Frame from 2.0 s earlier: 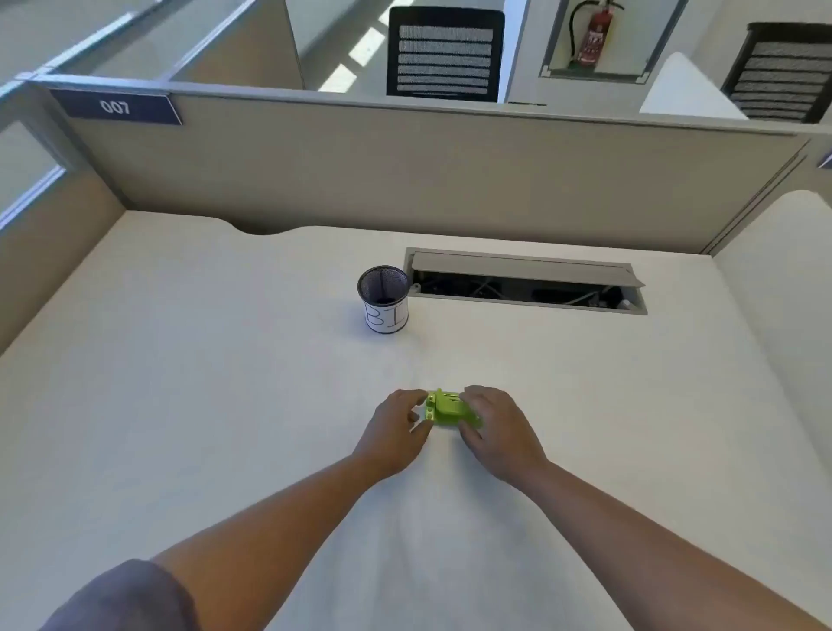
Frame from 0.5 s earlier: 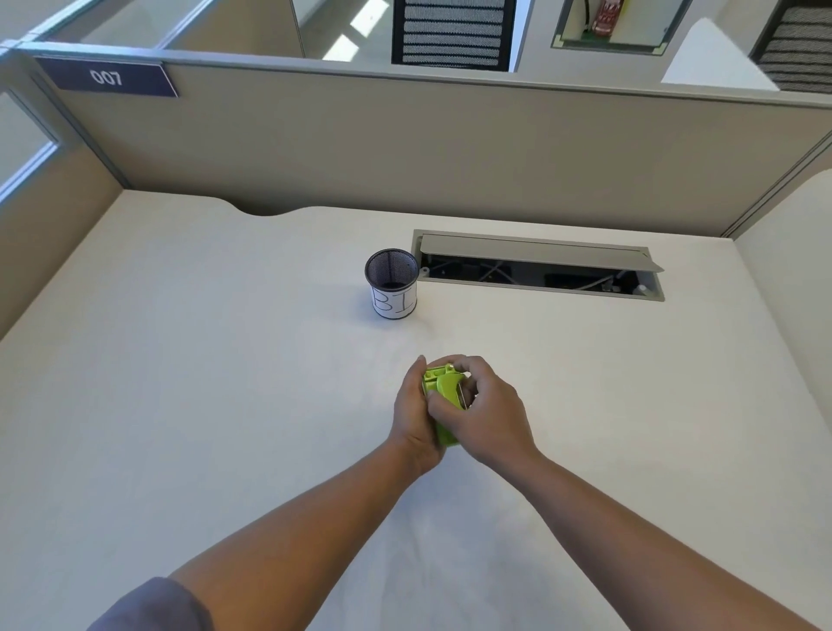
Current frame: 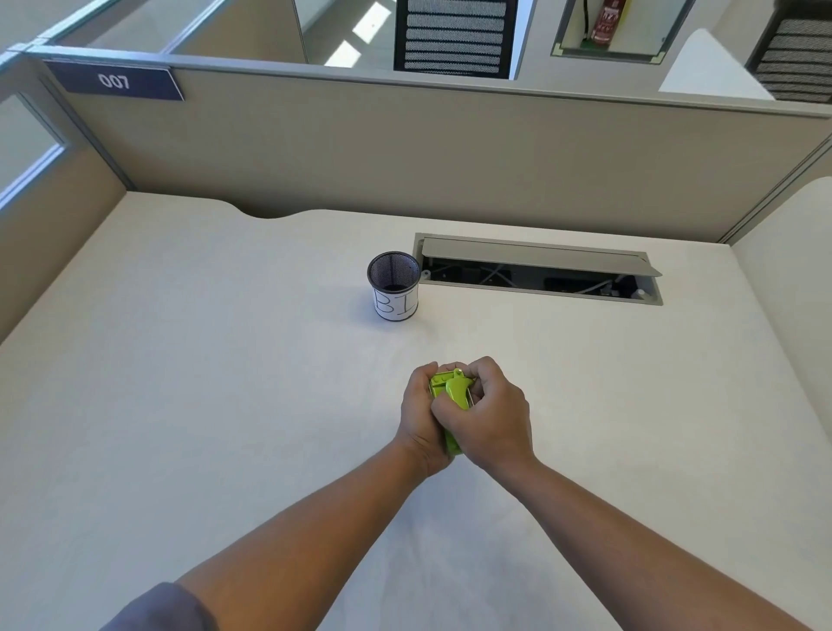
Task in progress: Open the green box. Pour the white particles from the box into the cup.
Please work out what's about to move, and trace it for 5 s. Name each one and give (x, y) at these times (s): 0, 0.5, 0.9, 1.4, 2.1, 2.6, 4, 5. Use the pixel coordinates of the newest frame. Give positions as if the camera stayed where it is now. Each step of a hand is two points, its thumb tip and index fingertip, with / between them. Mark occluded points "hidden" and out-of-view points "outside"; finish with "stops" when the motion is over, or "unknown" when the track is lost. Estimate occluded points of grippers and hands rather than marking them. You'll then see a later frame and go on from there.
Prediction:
green box top (hole punch): (451, 401) (455, 396) (457, 392) (457, 395) (471, 386) (490, 382) hidden (495, 405)
clear plastic box tray: hidden hidden hidden hidden (449, 400) (430, 391) (414, 364) (420, 309)
left hand: (440, 368)/(466, 380) (442, 366)/(468, 380) (435, 361)/(480, 378) (436, 360)/(478, 375) (430, 355)/(473, 360) (414, 349)/(452, 354) (392, 329)/(426, 330) (392, 295)/(407, 292)
right hand: (442, 400)/(458, 385) (446, 399)/(466, 384) (447, 388)/(467, 373) (454, 384)/(468, 377) (476, 361)/(471, 365) (493, 356)/(491, 350) (454, 374)/(446, 373) (432, 336)/(449, 301)

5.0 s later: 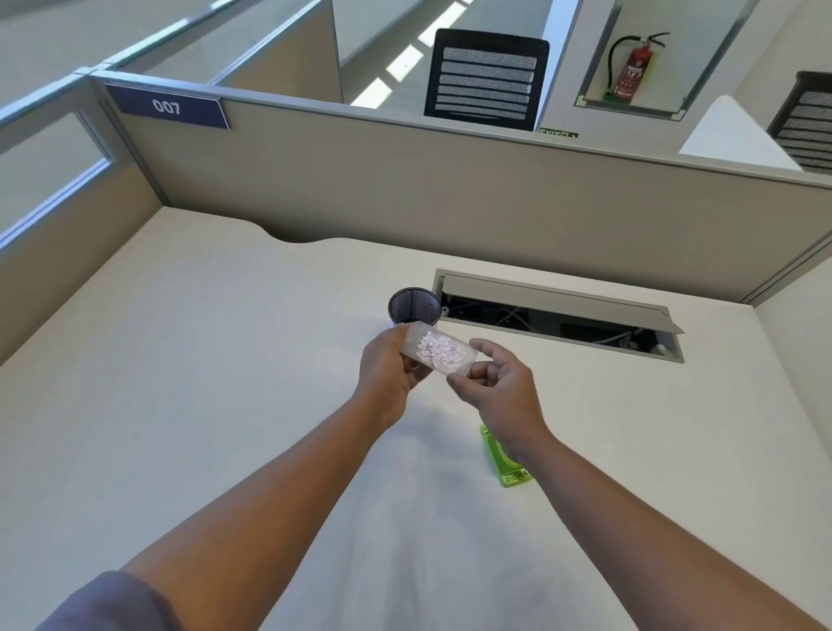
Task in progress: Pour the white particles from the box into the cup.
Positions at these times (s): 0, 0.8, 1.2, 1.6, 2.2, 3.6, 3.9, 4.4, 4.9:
clear plastic box tray: (439, 350) (430, 301) (421, 303) (416, 308) (418, 312) (426, 299) (417, 306) (421, 310) (419, 315)
left hand: (413, 333)/(427, 331) (429, 323)/(409, 283) (430, 323)/(411, 287) (426, 322)/(410, 290) (429, 324)/(407, 280) (428, 320)/(406, 279) (426, 326)/(403, 280) stops
right hand: (451, 379)/(469, 344) (446, 314)/(443, 278) (435, 304)/(425, 276) (438, 313)/(428, 310) (445, 319)/(435, 315) (451, 313)/(447, 310) (448, 318)/(443, 319) (457, 333)/(449, 333) (456, 329)/(434, 315)

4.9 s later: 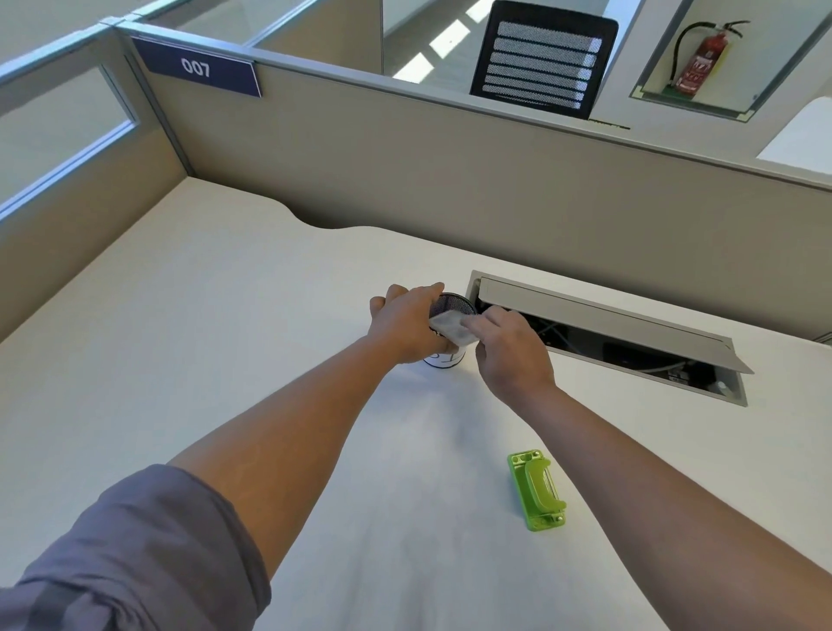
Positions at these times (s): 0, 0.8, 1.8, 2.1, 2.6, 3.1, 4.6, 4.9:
clear plastic box tray: (454, 328) (473, 312) (491, 316) (490, 320) (489, 321) (487, 321) (480, 315) (471, 307)
left hand: (458, 343)/(438, 282) (460, 346)/(441, 304) (479, 317)/(486, 314) (478, 316)/(483, 322) (473, 318)/(475, 312) (468, 314)/(477, 317) (465, 311)/(468, 317) (467, 316)/(470, 320)
right hand: (494, 348)/(471, 330) (505, 325)/(487, 305) (485, 347)/(481, 318) (481, 354)/(474, 316) (478, 346)/(478, 317) (479, 347)/(474, 318) (488, 341)/(480, 316) (489, 341)/(471, 314)

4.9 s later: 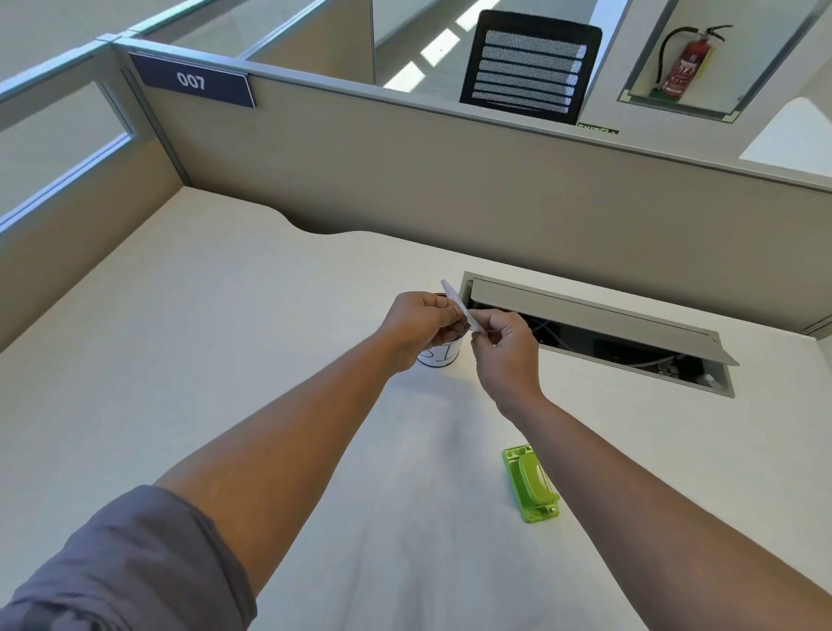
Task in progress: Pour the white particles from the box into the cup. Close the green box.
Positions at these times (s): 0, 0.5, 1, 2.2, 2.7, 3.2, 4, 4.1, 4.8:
green box top (hole punch): (530, 484) (530, 484) (530, 484) (530, 484) (529, 491) (528, 498) (521, 472) (521, 473) (528, 449)
clear plastic box tray: (462, 306) (456, 306) (467, 311) (495, 323) (501, 399) (489, 430) (477, 460) (477, 462) (489, 449)
left hand: (458, 314)/(461, 318) (460, 317)/(461, 320) (450, 320)/(450, 322) (448, 308)/(451, 303) (476, 372)/(487, 372) (481, 424)/(485, 413) (464, 456)/(475, 453) (465, 457)/(475, 454) (482, 447)/(493, 438)
right hand: (480, 338)/(462, 312) (478, 337)/(460, 312) (481, 340)/(478, 320) (504, 350)/(509, 345) (501, 439)/(515, 418) (520, 482)/(528, 460) (513, 491)/(533, 449) (517, 488)/(534, 449) (537, 448)/(528, 435)

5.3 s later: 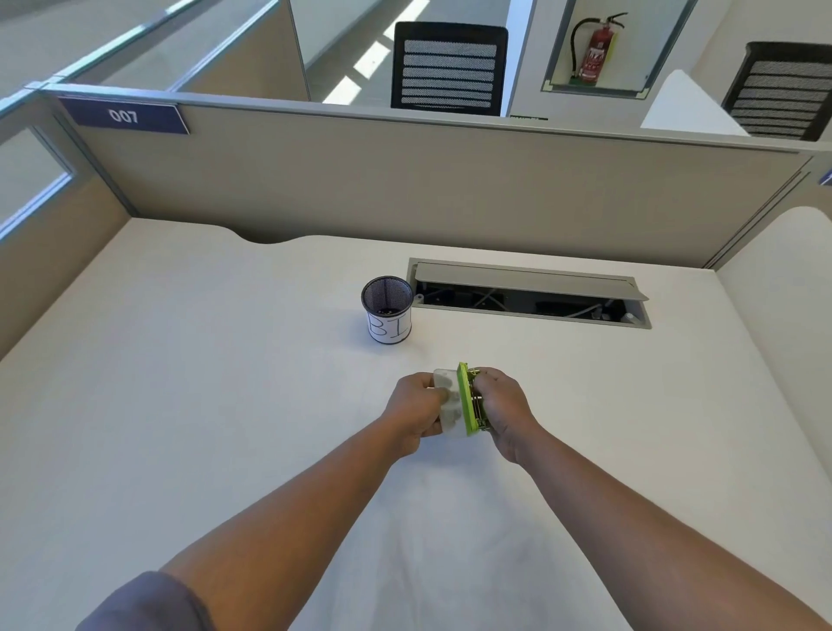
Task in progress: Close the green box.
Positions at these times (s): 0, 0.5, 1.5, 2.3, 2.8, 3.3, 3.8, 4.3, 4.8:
green box top (hole punch): (471, 399) (467, 399) (464, 397) (452, 385) (453, 408) (460, 416) (464, 428) (464, 433) (471, 425)
left hand: (448, 397)/(451, 387) (456, 393)/(462, 385) (453, 393)/(460, 386) (440, 404)/(436, 380) (431, 388)/(438, 392) (433, 399)/(441, 400) (436, 410)/(462, 411) (436, 412)/(446, 415) (442, 411)/(447, 411)
right hand: (476, 387)/(460, 385) (470, 380)/(459, 375) (459, 374)/(460, 366) (471, 414)/(476, 381) (484, 403)/(475, 407) (489, 409)/(486, 411) (488, 419)/(478, 415) (493, 422)/(485, 420) (492, 451)/(481, 408)

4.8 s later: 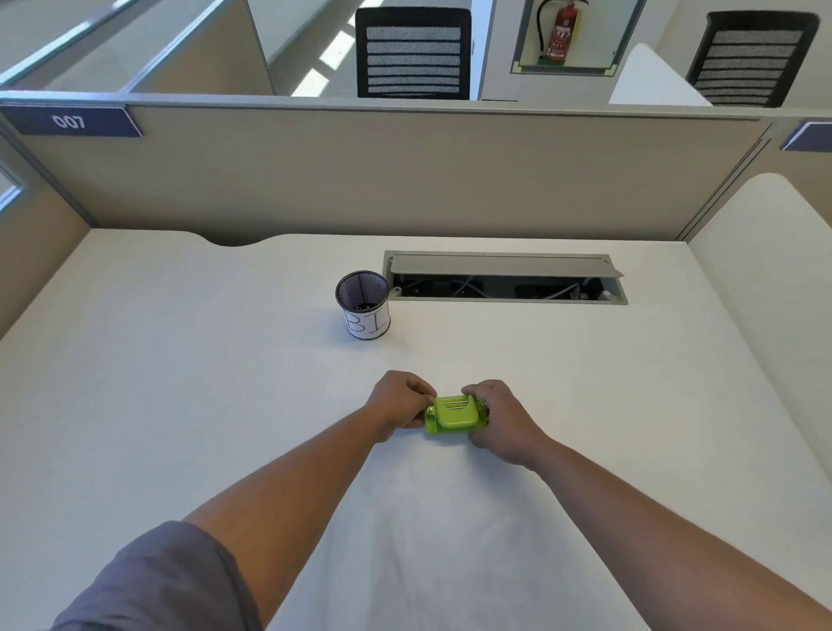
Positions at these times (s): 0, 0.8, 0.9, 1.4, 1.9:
left hand: (426, 403)/(430, 402) (434, 428)/(434, 413) (434, 430)/(435, 403) (428, 432)/(428, 383) (436, 433)/(432, 376)
right hand: (477, 438)/(464, 396) (467, 436)/(465, 403) (472, 439)/(470, 401) (479, 438)/(475, 407) (481, 441)/(481, 402)

